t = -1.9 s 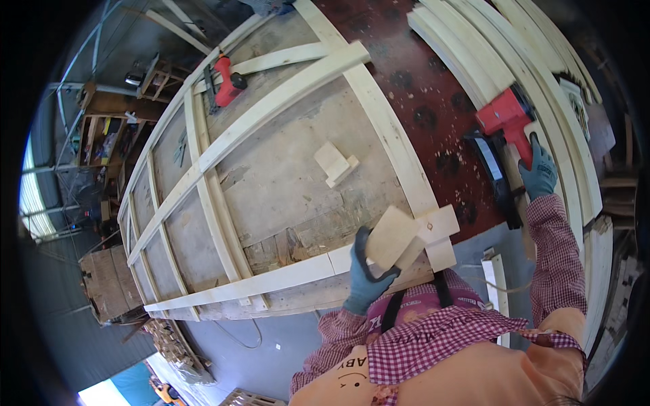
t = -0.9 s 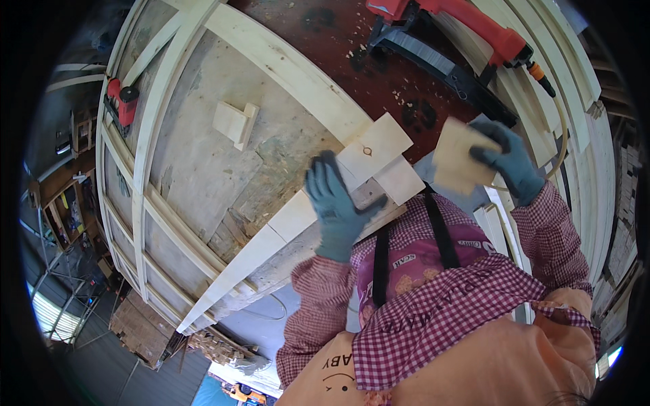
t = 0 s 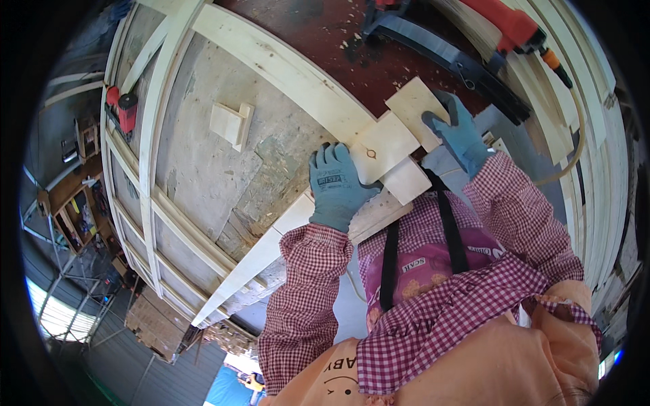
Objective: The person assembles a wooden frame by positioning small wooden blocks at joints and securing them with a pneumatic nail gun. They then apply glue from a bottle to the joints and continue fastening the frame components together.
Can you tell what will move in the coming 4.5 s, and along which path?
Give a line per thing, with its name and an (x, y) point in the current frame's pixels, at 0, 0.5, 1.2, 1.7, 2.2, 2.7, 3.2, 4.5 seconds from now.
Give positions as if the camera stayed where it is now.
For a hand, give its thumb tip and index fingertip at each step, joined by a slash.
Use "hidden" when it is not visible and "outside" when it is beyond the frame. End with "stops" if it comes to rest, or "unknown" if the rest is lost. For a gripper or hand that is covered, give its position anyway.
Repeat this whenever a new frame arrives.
stepped wooden block: (418, 112) (428, 116) (434, 123) (430, 121) (433, 120) (432, 119) (426, 114) (400, 92)
long pale wooden plank with knot: (292, 218) (310, 232) (311, 247) (310, 247) (312, 246) (312, 245) (307, 238) (276, 191)
left hand: (373, 183)/(344, 144) (381, 184)/(347, 148) (385, 194)/(352, 149) (387, 191)/(349, 152) (388, 190)/(350, 149) (386, 186)/(352, 150) (382, 188)/(350, 150) (364, 167)/(334, 134)
right hand: (424, 115)/(432, 96) (434, 117)/(444, 100) (441, 126)/(449, 105) (427, 143)/(438, 110) (424, 145)/(442, 113) (424, 143)/(442, 109) (424, 141)/(438, 111) (400, 111)/(411, 82)

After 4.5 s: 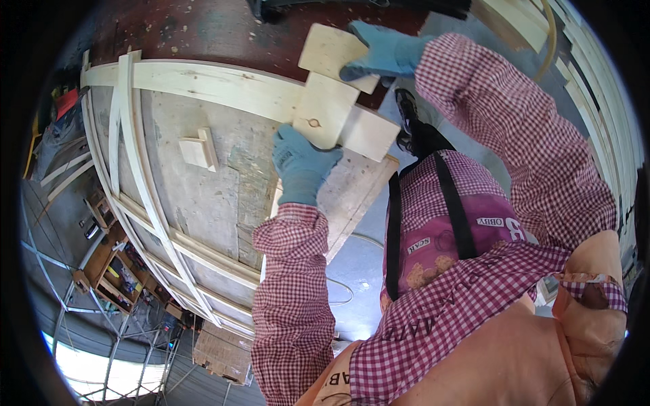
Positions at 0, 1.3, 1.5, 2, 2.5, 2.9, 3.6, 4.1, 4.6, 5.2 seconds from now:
stepped wooden block: (335, 56) (325, 23) (325, 29) (326, 28) (340, 62) (358, 82) (382, 84) (380, 85) stops
long pale wooden plank with knot: (278, 198) (308, 159) (309, 165) (271, 188) (276, 216) (280, 230) stops
left hand: (337, 149)/(293, 126) (331, 122)/(287, 102) (332, 127)/(289, 110) (334, 125)/(290, 106) (330, 154)/(291, 134) (334, 172)/(300, 149) (343, 168)/(296, 145) (330, 182)/(291, 157) (335, 176)/(294, 151) (338, 171)/(296, 149)
right hand: (340, 74)/(346, 41) (337, 61)/(355, 7) (337, 64)/(351, 10) (336, 64)/(351, 6) (328, 74)/(347, 52) (344, 95)/(361, 67) (364, 94)/(373, 60) (364, 95)/(372, 61) (361, 94)/(376, 65) (359, 94)/(374, 67)

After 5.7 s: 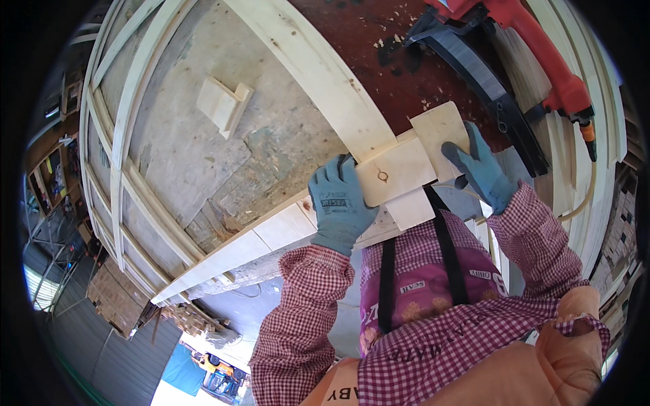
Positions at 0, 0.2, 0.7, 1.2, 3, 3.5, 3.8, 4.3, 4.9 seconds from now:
stepped wooden block: (441, 138) (441, 139) (453, 103) (417, 88) (418, 95) stops
red pneumatic nail gun: (510, 32) (510, 32) (510, 32) (510, 32) (541, 118) (504, 185) (501, 192) (491, 201) (498, 199)
right hand: (445, 143)/(454, 124) (444, 145)/(457, 126) (462, 112)/(470, 92) (442, 105)/(450, 68) (539, 166)/(534, 152) (509, 253)/(502, 241) (499, 250)/(500, 246) (491, 256)/(492, 252) (498, 261)/(495, 254)

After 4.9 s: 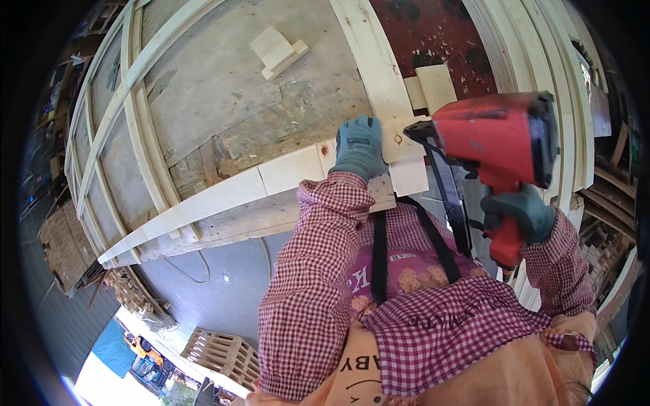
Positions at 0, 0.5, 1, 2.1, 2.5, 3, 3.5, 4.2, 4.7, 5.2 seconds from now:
red pneumatic nail gun: (493, 152) (473, 163) (502, 183) (477, 183) (540, 92) (517, 40) (495, 23) stops
left hand: (382, 163)/(372, 126) (383, 163)/(373, 125) (382, 161)/(370, 127) (390, 163)/(380, 129) (397, 166)/(386, 132) (398, 178)/(383, 138) (395, 176)/(379, 128) (349, 179)/(343, 130) (353, 151)/(335, 133) (329, 151)/(320, 139)
right hand: (490, 210)/(487, 207) (472, 212)/(473, 213) (499, 253)/(488, 231) (478, 228)/(474, 194) (532, 120)/(532, 121) (518, 52)/(517, 50) (517, 89)/(524, 57) (426, 151)/(440, 139) (414, 153)/(437, 137) (409, 153)/(432, 136)

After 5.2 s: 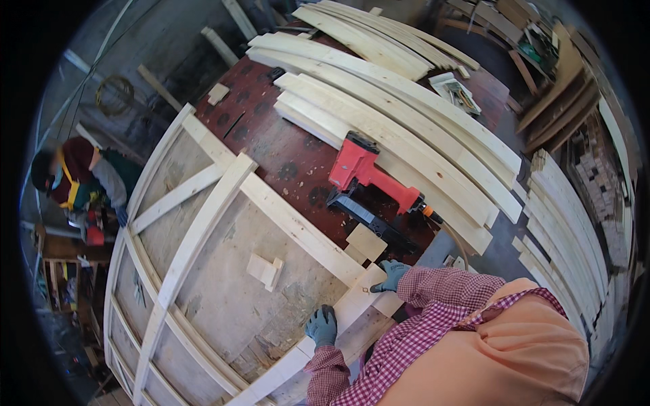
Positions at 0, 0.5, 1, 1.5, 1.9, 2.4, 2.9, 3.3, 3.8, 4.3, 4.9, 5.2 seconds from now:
left hand: (330, 313)/(321, 308) (334, 313)/(325, 308) (365, 347)/(343, 355) (369, 384)/(365, 384) (391, 397)/(391, 395) (368, 395)/(367, 393) (371, 388)/(370, 386) (380, 390)/(378, 389) (368, 396)/(370, 395) (349, 394)/(348, 394) (322, 394)/(314, 394) (295, 379)/(285, 378)
right hand: (373, 290)/(384, 265) (398, 283)/(395, 268) (381, 276)/(381, 268) (378, 256)/(373, 245) (389, 282)/(380, 257) (401, 254)/(394, 235) (410, 164)/(413, 141) (395, 165)/(397, 148) (384, 178)/(392, 161) (382, 189)/(392, 173) (384, 176)/(387, 156) (387, 244)/(385, 231)

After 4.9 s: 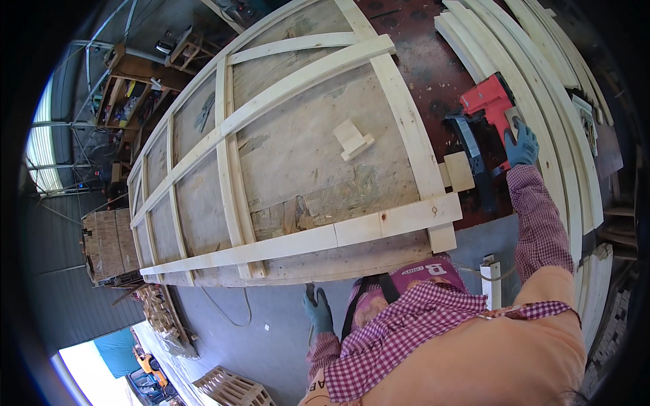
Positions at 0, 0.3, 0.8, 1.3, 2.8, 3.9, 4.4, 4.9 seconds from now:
metal hammer: hidden hidden hidden hidden (407, 21) (469, 78) (467, 249) (451, 236)
left hand: (318, 291)/(310, 287) (305, 261)/(296, 255) (291, 250)/(297, 253) (294, 244)/(288, 247) (376, 246)/(369, 219) (376, 244)/(368, 214) (388, 241)/(383, 204) (394, 232)/(388, 203)
right hand: (506, 130)/(517, 117) (472, 191)/(477, 178) (459, 207)/(463, 199) (452, 207)/(453, 200) (428, 24)/(406, 21) (483, 102)/(482, 98) (466, 256)/(456, 260) (444, 254)/(452, 246)

